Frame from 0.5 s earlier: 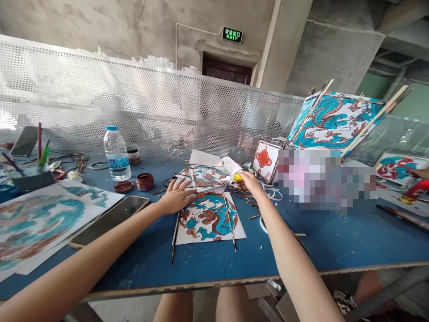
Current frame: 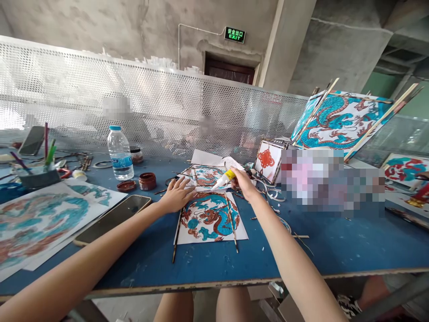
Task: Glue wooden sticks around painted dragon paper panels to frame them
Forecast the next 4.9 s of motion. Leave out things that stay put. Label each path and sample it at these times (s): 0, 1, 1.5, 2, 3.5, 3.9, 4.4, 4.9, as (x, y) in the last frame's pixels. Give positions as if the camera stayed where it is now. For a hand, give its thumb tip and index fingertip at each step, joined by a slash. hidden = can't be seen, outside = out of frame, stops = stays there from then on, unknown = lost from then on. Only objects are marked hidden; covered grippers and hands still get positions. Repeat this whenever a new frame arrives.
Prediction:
white glue bottle with yellow label: (230, 182) (196, 200) (187, 209) (188, 209) (222, 218) (233, 216) (225, 216) (184, 216)
left hand: (195, 192)/(196, 188) (193, 179)/(198, 194) (194, 209)/(195, 203) unknown

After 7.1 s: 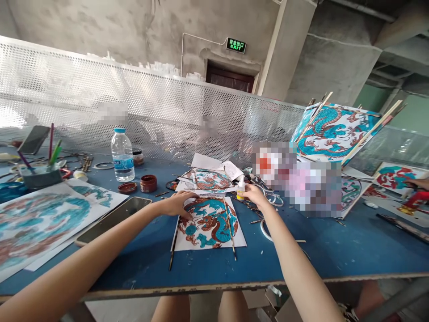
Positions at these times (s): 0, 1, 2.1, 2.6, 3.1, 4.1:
white glue bottle with yellow label: (241, 190) (238, 191) (234, 195) (223, 199) stops
left hand: (193, 219)/(198, 197) (170, 194)/(175, 190) unknown
right hand: (237, 194)/(239, 189) (236, 202)/(240, 187) (239, 194)/(241, 190) (233, 199)/(236, 189) (230, 202)/(231, 191) (241, 178)/(242, 165)

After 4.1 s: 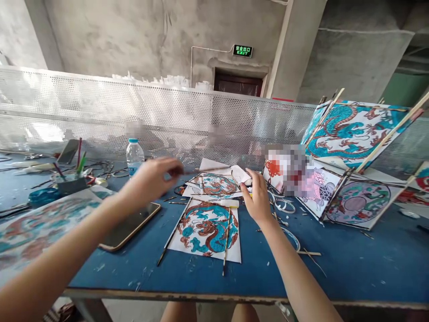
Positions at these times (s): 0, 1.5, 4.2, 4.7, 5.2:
thin mottled wooden stick: (171, 174) (196, 246) (238, 198) (238, 196) (236, 183)
left hand: (174, 173)/(179, 173) (172, 250)/(180, 241) (118, 175)/(116, 179) unknown
right hand: (244, 183)/(245, 170) (222, 256)/(221, 249) (237, 211)/(240, 212) (240, 204)/(243, 203) (239, 189)/(239, 184)

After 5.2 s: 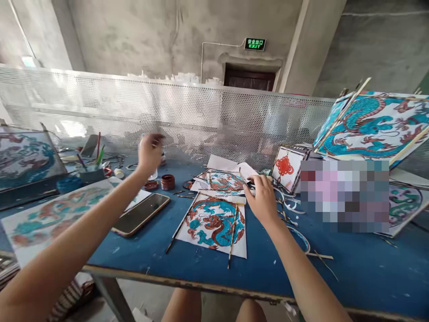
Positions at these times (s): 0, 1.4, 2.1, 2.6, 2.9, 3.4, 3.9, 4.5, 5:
thin mottled wooden stick: (243, 179) hidden hidden (249, 204) stops
thin mottled wooden stick: (158, 143) (216, 185) (221, 194) (216, 232) (213, 240) (213, 243) stops
left hand: (171, 151)/(177, 147) (191, 183)/(196, 178) (202, 190)/(203, 189) (201, 200)/(206, 195) (202, 221)/(213, 210) (201, 230)/(214, 217) (195, 242)/(215, 219) (194, 243)/(215, 219) unknown
right hand: (246, 185)/(247, 180) (241, 191)/(239, 189) (240, 204)/(242, 208) (246, 238)/(251, 247) (245, 249)/(252, 260) (247, 252)/(254, 262) stops

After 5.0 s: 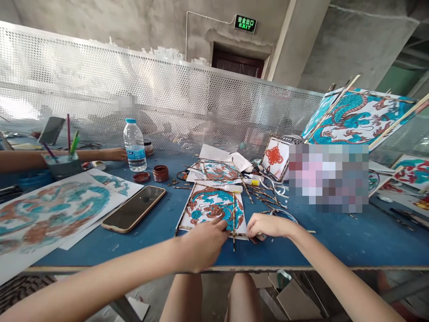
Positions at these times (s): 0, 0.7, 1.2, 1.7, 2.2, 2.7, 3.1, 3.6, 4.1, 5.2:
thin mottled wooden stick: (213, 232) (211, 233) (210, 232) (207, 232) (207, 231) (208, 232) (209, 233) (209, 233) (208, 233) (202, 228)
right hand: (251, 237)/(255, 243) (247, 243)/(247, 236) (245, 236)/(243, 231) (234, 225)/(232, 221) (258, 196)/(254, 200) (234, 247)/(224, 235) (235, 246)/(225, 237) (234, 246)/(226, 239) (235, 246)/(226, 236) (232, 191)/(230, 185)

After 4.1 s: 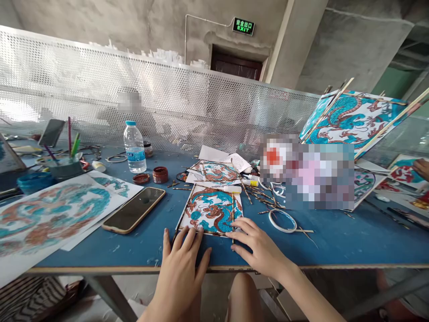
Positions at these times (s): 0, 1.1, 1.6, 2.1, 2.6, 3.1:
white glue bottle with yellow label: (233, 189) (230, 187) (243, 177) hidden hidden hidden
dragon paper panel with stick frame: (212, 210) (209, 211) (211, 204) (212, 198) (211, 166) (216, 165)
thin mottled wooden stick: (208, 233) (201, 228) (201, 226) (201, 223) (208, 195) (211, 189)
left hand: (206, 250)/(205, 229) (194, 184)/(190, 184) unknown
right hand: (234, 245)/(225, 235) (231, 191)/(230, 185) (239, 180)/(243, 174) unknown

